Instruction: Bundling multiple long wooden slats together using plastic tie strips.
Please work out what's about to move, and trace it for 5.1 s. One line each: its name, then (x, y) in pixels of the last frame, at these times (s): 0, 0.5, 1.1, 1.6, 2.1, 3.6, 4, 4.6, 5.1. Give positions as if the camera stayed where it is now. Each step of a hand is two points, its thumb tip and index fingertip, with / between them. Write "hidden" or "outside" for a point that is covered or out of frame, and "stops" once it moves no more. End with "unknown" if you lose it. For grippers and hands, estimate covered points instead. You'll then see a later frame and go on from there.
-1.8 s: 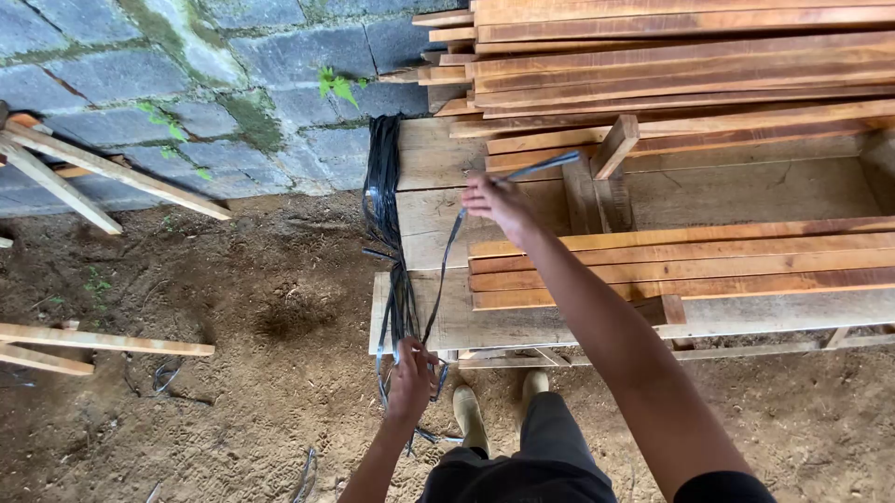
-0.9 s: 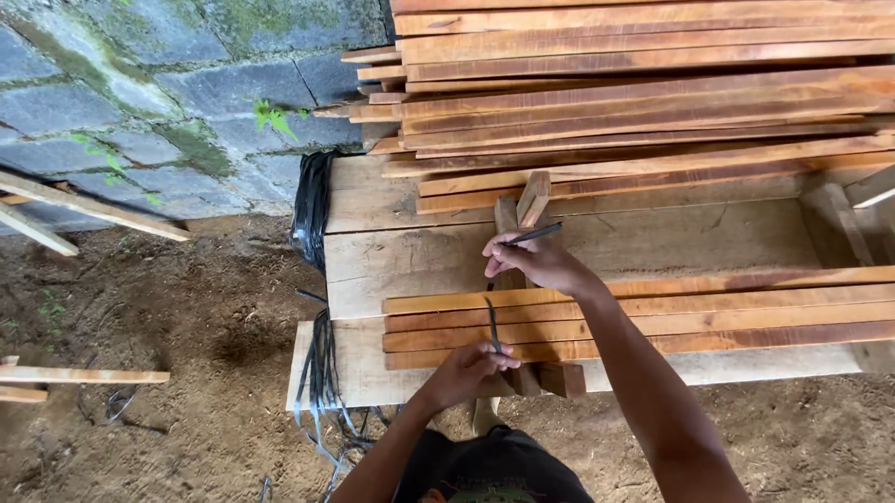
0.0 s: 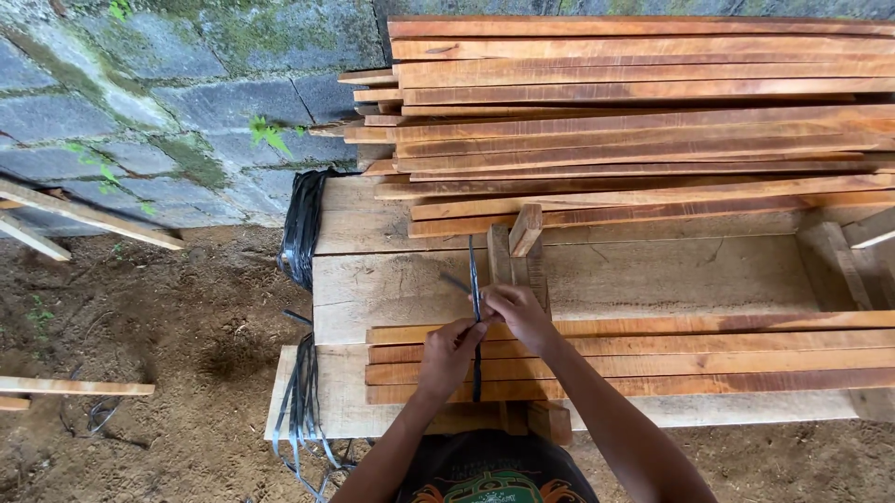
black plastic tie strip: (477, 349) (476, 358) (467, 374) (470, 362) (468, 357) (470, 356) (467, 363) (471, 351) (468, 349)
left hand: (481, 325)/(485, 331) (483, 328)/(482, 330) (459, 327)/(466, 346) (457, 317)/(472, 328) (453, 325)/(461, 325) (446, 309)/(463, 319) (455, 305)/(466, 326) (453, 326)/(457, 342) (454, 326)/(462, 337)
right hand: (484, 294)/(471, 296) (482, 313)/(485, 334) (485, 349)/(480, 346) (496, 324)/(471, 327) (491, 322)/(483, 315) (444, 291)/(443, 300) (453, 284)/(455, 293) (449, 281)/(455, 289) (447, 278)/(454, 287)

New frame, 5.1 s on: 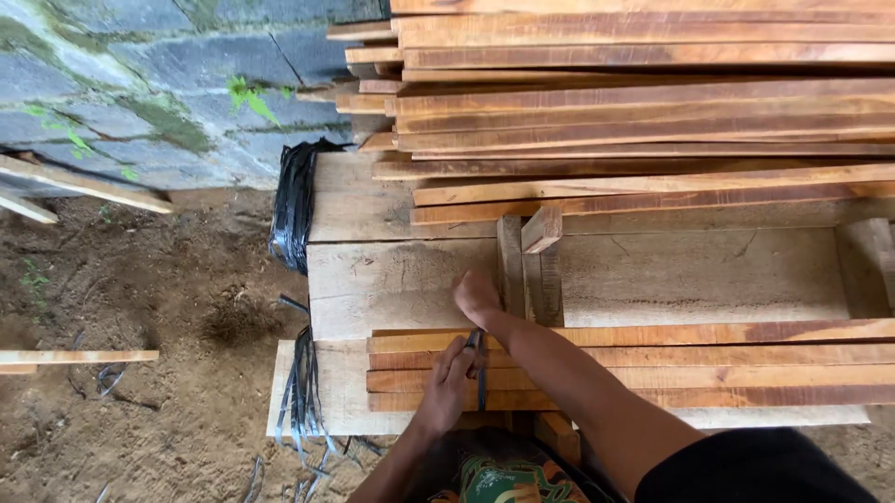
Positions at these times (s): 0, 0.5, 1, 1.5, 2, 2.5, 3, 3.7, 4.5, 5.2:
bundle of long wooden slats: (720, 365) (730, 367) (734, 377) (722, 380) stops
left hand: (469, 351)/(477, 365) (468, 369)/(473, 354) (461, 377)/(482, 375) (459, 337)/(468, 348) (467, 340)/(469, 362) (460, 324)/(468, 351) (461, 329)/(473, 345) (473, 300)/(472, 316) (472, 318)/(479, 333) (482, 340)/(478, 332)
right hand: (458, 279)/(465, 288) (465, 279)/(462, 298) (470, 283)/(474, 294) (478, 273)/(480, 281) (466, 278)/(472, 296) (459, 274)/(464, 286) (461, 273)/(458, 292) (499, 359)/(481, 340) (488, 359)/(479, 351) (472, 322)/(459, 301)

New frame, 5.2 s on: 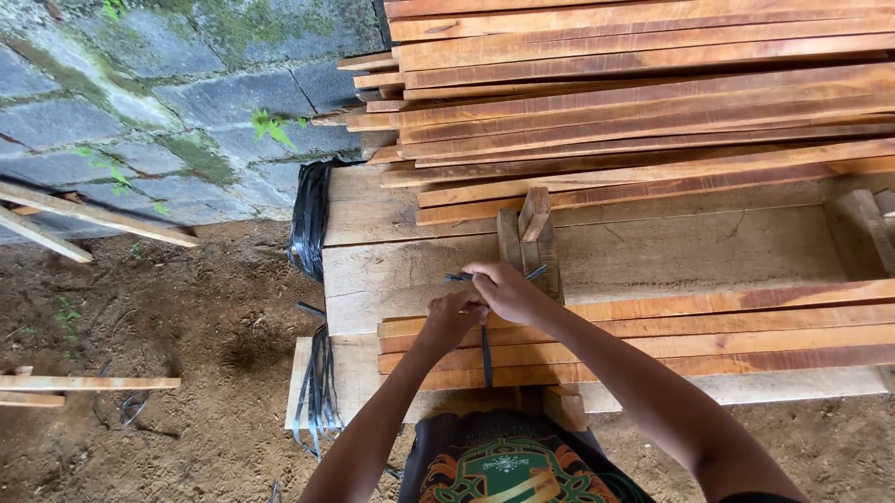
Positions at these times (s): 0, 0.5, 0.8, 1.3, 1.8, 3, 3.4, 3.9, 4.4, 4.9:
bundle of long wooden slats: (706, 334) (706, 334) (706, 334) (706, 334) (706, 334) (706, 334) (706, 334) (706, 334) (703, 338) (671, 341)
left hand: (488, 311)/(484, 306) (487, 309)/(483, 307) (489, 304)/(482, 305) (476, 322)/(477, 310) (470, 313)/(469, 307) (473, 321)/(469, 318) (471, 322)/(473, 333) (456, 326)/(458, 325) (414, 367)/(402, 336) (304, 406)/(304, 402)
right hand: (475, 281)/(463, 269) (502, 310)/(498, 289) (490, 312)/(485, 300) (482, 310)/(477, 306) (477, 308)/(482, 315) (460, 283)/(472, 289) (456, 269)/(465, 273) (465, 271)/(465, 263) (413, 319)/(420, 312) (397, 363)/(400, 336)

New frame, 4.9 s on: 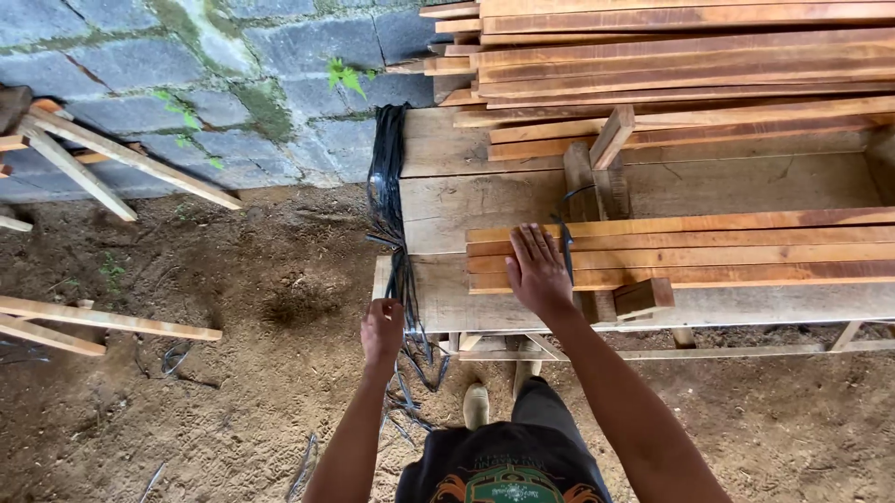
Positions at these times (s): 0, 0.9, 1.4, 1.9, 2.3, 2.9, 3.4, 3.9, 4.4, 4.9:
black plastic tie strip: hidden (385, 324) (393, 322) (397, 315) (511, 286) (756, 233) (830, 216) outside outside outside
bundle of long wooden slats: (762, 249) (774, 254) (768, 250) (758, 252) (758, 252) (758, 252) (758, 252) (758, 252) (755, 254) (740, 255)
left hand: (401, 309)/(399, 307) (390, 303)/(388, 305) (395, 301)/(391, 303) (406, 281)/(406, 271) (412, 230)/(427, 230) (665, 198)/(673, 196) (762, 177)/(765, 176) (800, 158)/(791, 154) outside outside
right hand: (508, 257)/(512, 232) (506, 265)/(512, 237) (509, 262)/(515, 235) (470, 290)/(470, 268) (507, 291)/(503, 308) (847, 272)/(829, 255) (856, 244)/(849, 235) outside outside/(889, 173) (885, 193)/(873, 204)

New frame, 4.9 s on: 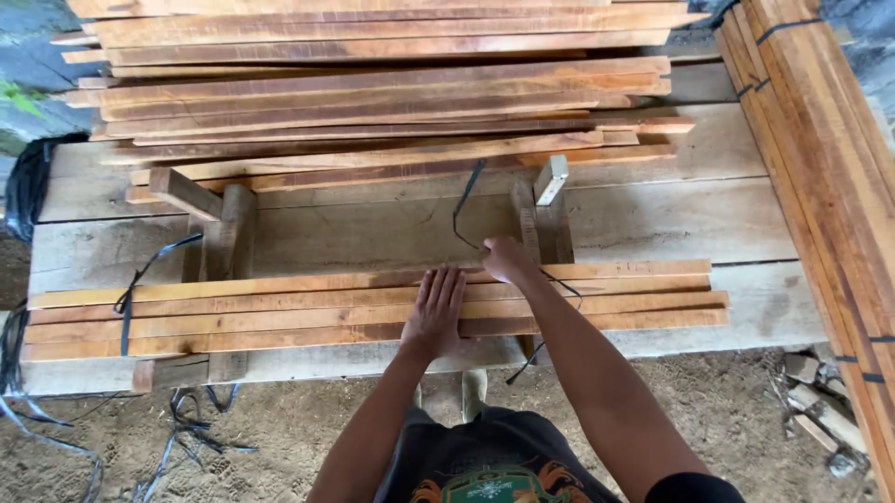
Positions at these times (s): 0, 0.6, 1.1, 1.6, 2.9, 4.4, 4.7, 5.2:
black plastic tie strip: (531, 268) (530, 274) (540, 275) (540, 274) (531, 349) (521, 265) (521, 262) (516, 276)
left hand: (474, 347)/(461, 275) (469, 350)/(466, 280) (469, 369)/(465, 362) (493, 328)/(482, 325) (512, 381)/(530, 369) (506, 185)/(511, 179) (518, 239)/(528, 255) (507, 247)/(522, 256)
right hand: (483, 253)/(487, 261) (487, 265)/(492, 271) (495, 269)/(498, 277) (487, 268)/(491, 272) (531, 333)/(526, 325) (514, 238)/(522, 239) (525, 209)/(529, 214) (530, 243)/(521, 235)

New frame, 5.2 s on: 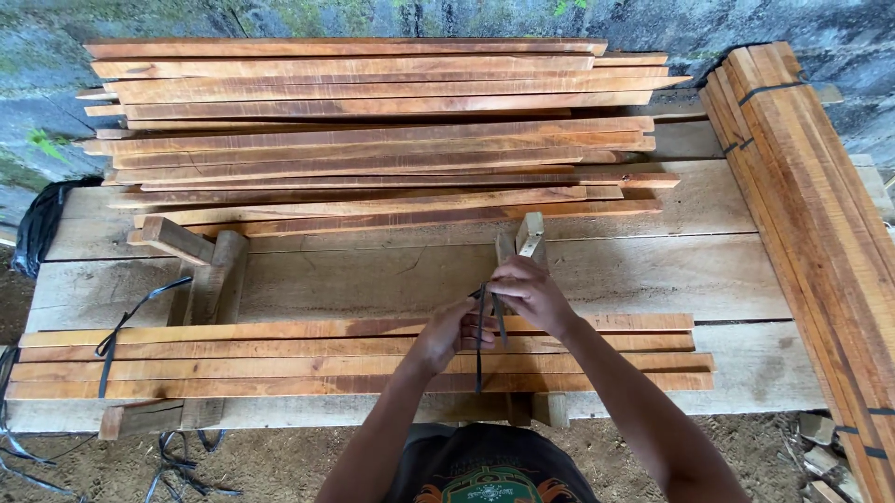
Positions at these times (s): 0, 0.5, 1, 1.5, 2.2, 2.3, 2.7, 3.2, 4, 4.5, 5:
black plastic tie strip: (480, 328) (479, 316) (476, 318) (465, 312) (467, 315) stops
bundle of long wooden slats: (364, 356) (364, 356) (364, 356) (364, 356) (364, 356) (364, 356) (347, 347) (351, 336) stops
left hand: (470, 298)/(488, 308) (437, 298)/(449, 311) (471, 282)/(484, 296) (455, 323)/(463, 339) (443, 335)/(454, 336) (436, 349)/(458, 332) (445, 338)/(468, 335) (444, 294)/(451, 315) (447, 298)/(455, 316) (449, 287)/(458, 315) (458, 286)/(452, 295)
right hand: (495, 295)/(486, 287) (511, 277)/(509, 275) (472, 238)/(473, 250) (455, 239)/(461, 259) (449, 245)/(454, 263) (453, 244)/(458, 263) (461, 268)/(455, 280) (463, 275)/(468, 265) (454, 262)/(458, 272) (450, 269)/(454, 275) (484, 246)/(482, 265)

